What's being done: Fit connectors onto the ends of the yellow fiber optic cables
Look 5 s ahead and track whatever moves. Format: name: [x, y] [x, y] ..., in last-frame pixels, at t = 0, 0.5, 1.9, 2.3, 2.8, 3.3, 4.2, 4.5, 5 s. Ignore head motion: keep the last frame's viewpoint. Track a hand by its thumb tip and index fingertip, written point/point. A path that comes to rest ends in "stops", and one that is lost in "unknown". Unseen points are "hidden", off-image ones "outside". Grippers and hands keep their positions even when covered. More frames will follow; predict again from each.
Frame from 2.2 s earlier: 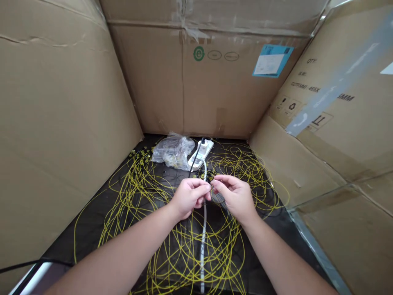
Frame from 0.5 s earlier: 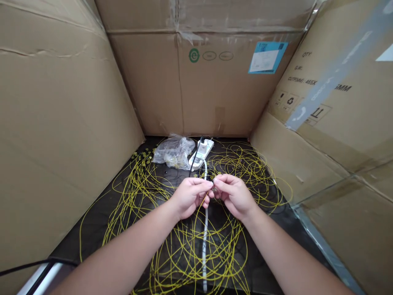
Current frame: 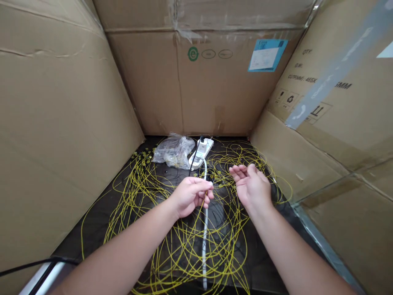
yellow fiber optic cable: [203, 202] [214, 178] [213, 176] [212, 183] [216, 182] [215, 185] [214, 192] [217, 187] [218, 189]
left hand: [213, 185]/[214, 189] [216, 175]/[210, 183] [211, 174]/[202, 183] [216, 181]/[210, 190] [214, 186]/[209, 194] [218, 190]/[212, 200] [217, 190]/[212, 199] [217, 188]/[212, 197] [218, 192]/[212, 201]
right hand: [252, 159]/[248, 166] [279, 158]/[278, 162] [222, 188]/[220, 181] [221, 188]/[220, 191] [226, 181]/[226, 186] [224, 191]/[218, 187] [221, 199]/[215, 189] [223, 195]/[225, 193] [226, 190]/[228, 195]

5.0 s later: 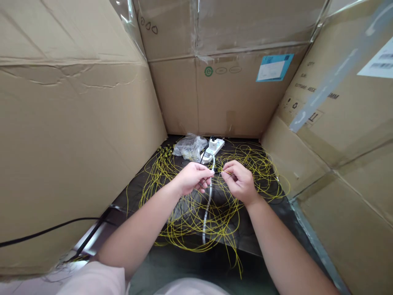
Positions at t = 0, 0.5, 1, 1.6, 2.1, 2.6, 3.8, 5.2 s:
yellow fiber optic cable: [217, 172] [218, 171] [214, 170] [209, 173] [226, 165] [216, 181] [215, 169] [215, 169]
left hand: [217, 173]/[212, 179] [214, 170]/[212, 176] [206, 171]/[204, 177] [208, 173]/[204, 179] [200, 178]/[200, 181] [212, 180]/[210, 184] [218, 171]/[221, 170] [216, 172]/[221, 171]
right hand: [224, 174]/[225, 178] [224, 174]/[225, 176] [226, 170]/[226, 175] [215, 177]/[213, 174] [256, 156]/[254, 154] [241, 169]/[237, 157] [221, 169]/[217, 167] [218, 170]/[219, 175]

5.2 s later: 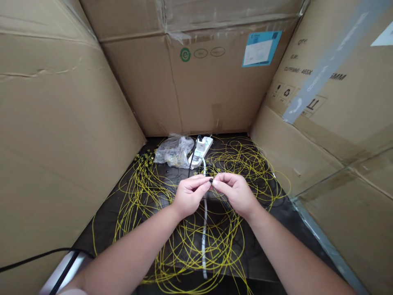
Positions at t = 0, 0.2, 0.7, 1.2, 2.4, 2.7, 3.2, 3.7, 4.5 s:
yellow fiber optic cable: [208, 182] [208, 182] [226, 200] [225, 199] [224, 197] [224, 198] [206, 175] [206, 175] [208, 178]
small black connector sleeve: [211, 180] [212, 181] [227, 200] [226, 200] [225, 197] [225, 198] [208, 174] [208, 175] [209, 177]
left hand: [210, 185]/[216, 182] [210, 186]/[217, 185] [222, 204]/[230, 201] [222, 203]/[229, 201] [222, 201]/[228, 199] [222, 202]/[229, 199] [209, 177]/[209, 175] [208, 177]/[209, 174] [209, 180]/[212, 181]
right hand: [213, 182]/[215, 188] [214, 183]/[216, 188] [224, 173]/[222, 176] [222, 179]/[219, 181] [220, 183]/[218, 184] [220, 183]/[218, 184] [216, 179]/[216, 178] [212, 184]/[213, 179] [215, 181]/[212, 180]

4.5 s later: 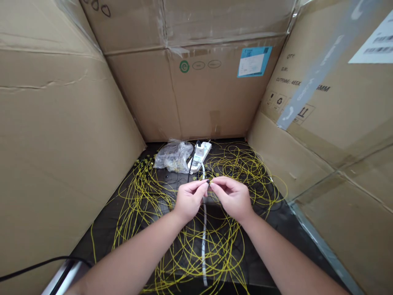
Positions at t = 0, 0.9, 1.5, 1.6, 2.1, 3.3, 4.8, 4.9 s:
yellow fiber optic cable: [207, 183] [206, 185] [207, 184] [207, 184] [207, 185] [207, 185] hidden [155, 197]
small black connector sleeve: [208, 182] [208, 184] [209, 184] [208, 184] [208, 184] [208, 184] hidden [134, 153]
small yellow connector: [211, 183] [210, 186] [211, 186] [211, 186] [210, 188] [212, 185] hidden [137, 154]
right hand: [213, 186]/[211, 184] [213, 188]/[210, 186] [214, 187]/[212, 185] [213, 187]/[212, 185] [212, 188]/[211, 188] [211, 191]/[211, 181] [227, 225]/[221, 221] [224, 258]/[212, 249]

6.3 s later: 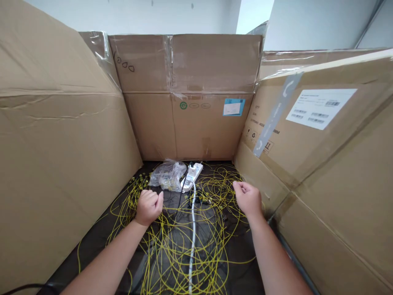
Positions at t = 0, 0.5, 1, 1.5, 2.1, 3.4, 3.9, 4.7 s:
yellow fiber optic cable: hidden hidden hidden hidden [213, 168] [213, 172] [213, 170] [238, 140]
right hand: [234, 182]/[233, 188] [212, 166]/[213, 167] [210, 167]/[213, 166] [210, 166]/[212, 164] [211, 167]/[213, 166] [211, 171]/[213, 171] [210, 167]/[212, 167] [241, 100]/[236, 102]

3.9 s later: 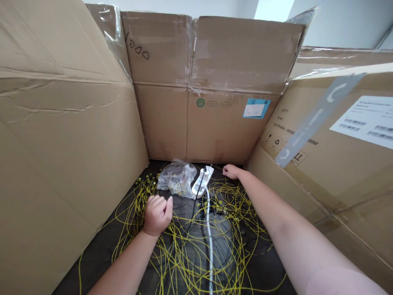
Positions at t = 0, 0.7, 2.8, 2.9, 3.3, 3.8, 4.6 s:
yellow fiber optic cable: [223, 174] [260, 146] outside [225, 182] [213, 190] [239, 229] [228, 221]
left hand: [171, 200]/[165, 214] [174, 202]/[168, 215] [256, 125]/[235, 144] [248, 105]/[221, 128] [228, 173]/[206, 178] [236, 232]/[241, 216] [227, 218]/[230, 220]
right hand: [222, 171]/[222, 171] [271, 101]/[264, 103] unknown

